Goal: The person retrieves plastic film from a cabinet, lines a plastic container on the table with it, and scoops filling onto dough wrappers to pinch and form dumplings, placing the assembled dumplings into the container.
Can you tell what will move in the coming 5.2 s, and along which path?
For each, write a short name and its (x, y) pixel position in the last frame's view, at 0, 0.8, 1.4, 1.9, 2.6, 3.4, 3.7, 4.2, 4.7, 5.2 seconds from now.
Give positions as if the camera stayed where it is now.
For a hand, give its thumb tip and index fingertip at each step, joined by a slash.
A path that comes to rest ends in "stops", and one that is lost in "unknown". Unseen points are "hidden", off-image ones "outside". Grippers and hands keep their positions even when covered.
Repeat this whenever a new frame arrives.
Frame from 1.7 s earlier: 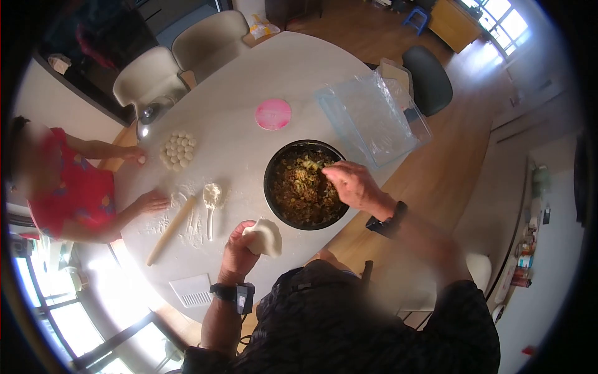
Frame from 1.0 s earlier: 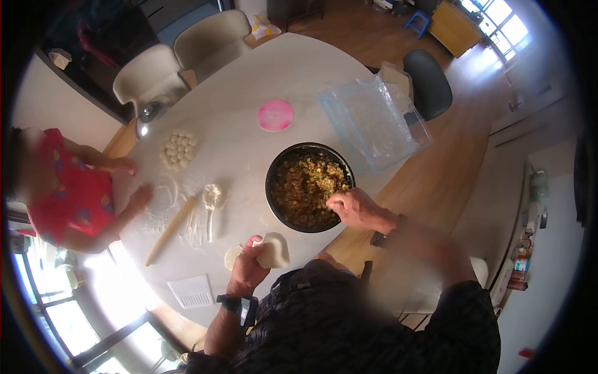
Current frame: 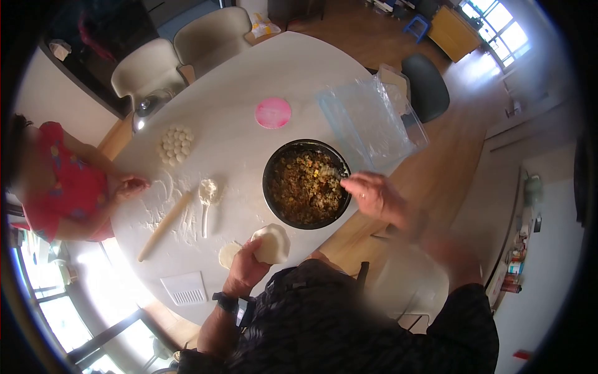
metal spoon: (338, 176) (329, 205) (344, 194) (344, 188) (345, 202) (357, 174) (355, 172) (333, 183) (339, 175) (350, 184)
round dough wrapper / dumpling: (271, 244) (268, 244) (272, 241) (275, 231) (272, 239) (285, 203) (297, 196) (305, 187) (305, 188) (300, 188)
left hand: (258, 240)/(268, 230) (261, 242)/(267, 231) (264, 236)/(271, 228) (269, 226)/(276, 218) (263, 234)/(271, 224) (277, 203)/(285, 187) (290, 203)/(298, 181) (298, 202)/(308, 171) (297, 205)/(307, 172) (294, 204)/(301, 171)
right hand: (353, 191)/(345, 186) (340, 200)/(337, 201) (353, 189)/(347, 191) (360, 187)/(354, 186) (353, 197)/(350, 200) (377, 165)/(371, 167) (380, 162)/(370, 164) (359, 185)/(352, 180) (370, 176)/(363, 172) (368, 189)/(364, 185)

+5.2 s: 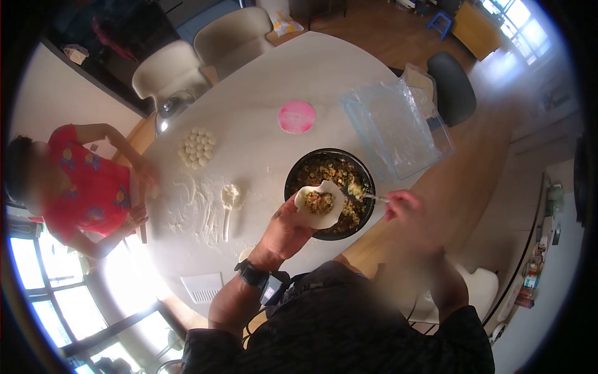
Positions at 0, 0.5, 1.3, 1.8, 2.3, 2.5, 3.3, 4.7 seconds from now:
metal spoon: (372, 196) (374, 200) (380, 211) stops
round dough wrapper / dumpling: (320, 204) (344, 212) (346, 222) (341, 220) (349, 214) (350, 217) (351, 222) (357, 219)
left hand: (312, 220)/(321, 186) (331, 228)/(346, 194) (362, 229)/(365, 215) (355, 224)/(355, 211) (330, 203)/(341, 201) (331, 205)/(341, 204) (344, 212)/(348, 211) (357, 221)/(357, 213)
right hand: (390, 202)/(386, 198) (355, 237)/(353, 228) (361, 219)/(367, 212) (360, 221)/(363, 218) (363, 237)/(368, 199) (363, 235)/(362, 207) (371, 225)/(366, 210) (368, 222)/(370, 216)

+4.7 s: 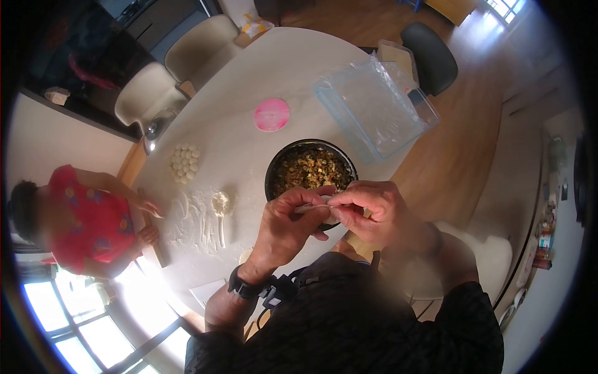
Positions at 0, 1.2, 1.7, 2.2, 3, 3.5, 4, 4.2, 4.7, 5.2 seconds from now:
round dough wrapper / dumpling: (324, 208) (331, 209) (333, 210) (331, 209) (337, 220) (334, 221) (334, 220) (330, 220) (320, 220) (380, 164)
left hand: (325, 210)/(326, 201) (324, 210)/(325, 204) (317, 201)/(331, 190) (315, 191)/(342, 186) (312, 190)/(356, 195) (307, 185)/(355, 192) (302, 183)/(353, 191) (298, 183)/(351, 190) (284, 186)/(332, 179) (294, 189)/(324, 178)
right hand: (335, 209)/(336, 203) (336, 214)/(334, 199) (337, 213)/(342, 208) (335, 213)/(333, 187) (347, 215)/(350, 207) (335, 225)/(333, 208) (343, 222)/(347, 208) (347, 222)/(346, 203) (325, 245)/(320, 195) (383, 158)/(370, 158)

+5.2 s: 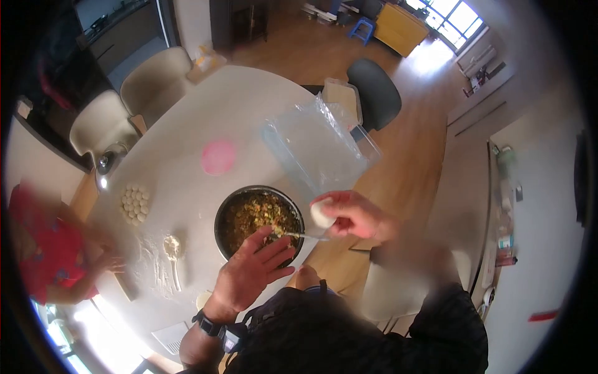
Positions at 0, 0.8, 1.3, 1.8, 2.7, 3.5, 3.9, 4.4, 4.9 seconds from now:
round dough wrapper / dumpling: (322, 212) (313, 148) (280, 133) (309, 157) (291, 123) stops
clear plastic container lined with film: (320, 150) (320, 150) (320, 150) (320, 150) (318, 143) (335, 141) (314, 159) stops
left hand: (244, 241)/(271, 227) (222, 235)/(235, 224) (220, 230)/(231, 221) (219, 232)/(228, 222) (230, 227)/(239, 220) (224, 226)/(235, 219) (184, 262)/(195, 254) (198, 308)/(188, 302) (202, 302)/(196, 300)
right hand: (325, 205)/(313, 205) (310, 146)/(310, 150) (276, 129)/(278, 130) (304, 154)/(303, 155) (334, 121)/(335, 113) (355, 167)/(353, 174) (317, 192)/(312, 202) (308, 242)/(304, 231) (313, 242)/(306, 239)

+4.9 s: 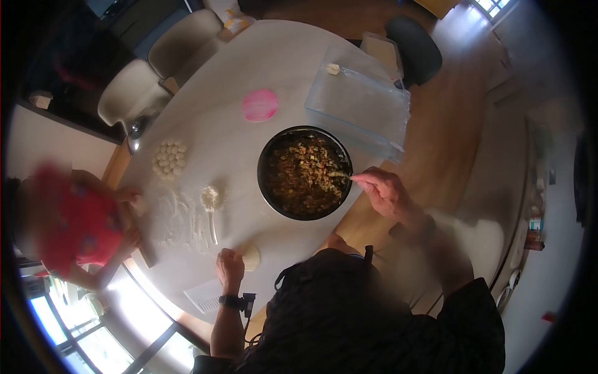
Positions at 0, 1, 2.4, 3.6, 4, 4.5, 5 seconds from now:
metal spoon: (348, 177) (346, 178) (340, 163) (340, 159) (363, 146) (356, 176) (356, 176)
round dough wrapper / dumpling: (247, 257) (254, 219) (308, 174) (300, 174) (294, 175) (317, 178) (324, 192)
left hand: (238, 255)/(232, 254) (239, 221)/(246, 201) (302, 189)/(308, 155) (296, 190)/(299, 157) (292, 192)/(294, 156) (309, 197)/(320, 158) (315, 210)/(331, 172)
right hand: (364, 183)/(357, 178) (369, 167)/(358, 171) (373, 160)/(358, 157) (372, 158)/(360, 156) (392, 148)/(382, 147) (349, 201)/(349, 185) (347, 213)/(341, 206)

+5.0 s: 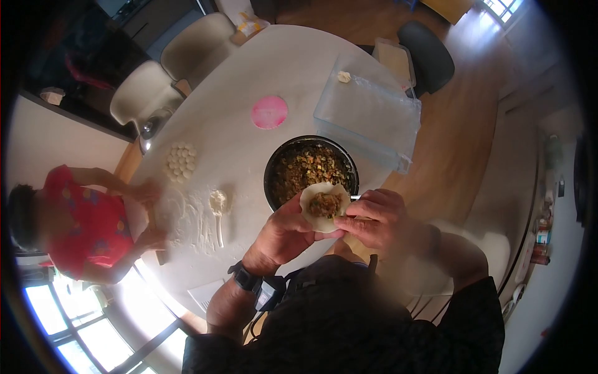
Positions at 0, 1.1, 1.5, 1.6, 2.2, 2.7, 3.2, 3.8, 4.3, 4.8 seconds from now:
round dough wrapper / dumpling: (324, 207) (325, 210) (328, 207) (327, 207) (330, 212) (335, 218) (336, 217) (338, 220) (341, 227) (342, 226)
left hand: (314, 225)/(333, 187) (334, 216)/(335, 200) (312, 203)/(317, 198) (310, 202)/(316, 198) (318, 209)/(322, 202) (327, 214)/(330, 206) (334, 221)/(334, 210) (312, 228)/(313, 215) (321, 235)/(328, 223) (326, 234)/(332, 224)
right hand: (348, 228)/(341, 221) (341, 209)/(346, 204) (343, 230)/(348, 187) (341, 230)/(344, 195) (349, 214)/(345, 203) (345, 220)/(349, 210) (344, 224)/(345, 213) (358, 225)/(358, 218) (354, 233)/(356, 225) (354, 229)/(356, 222)

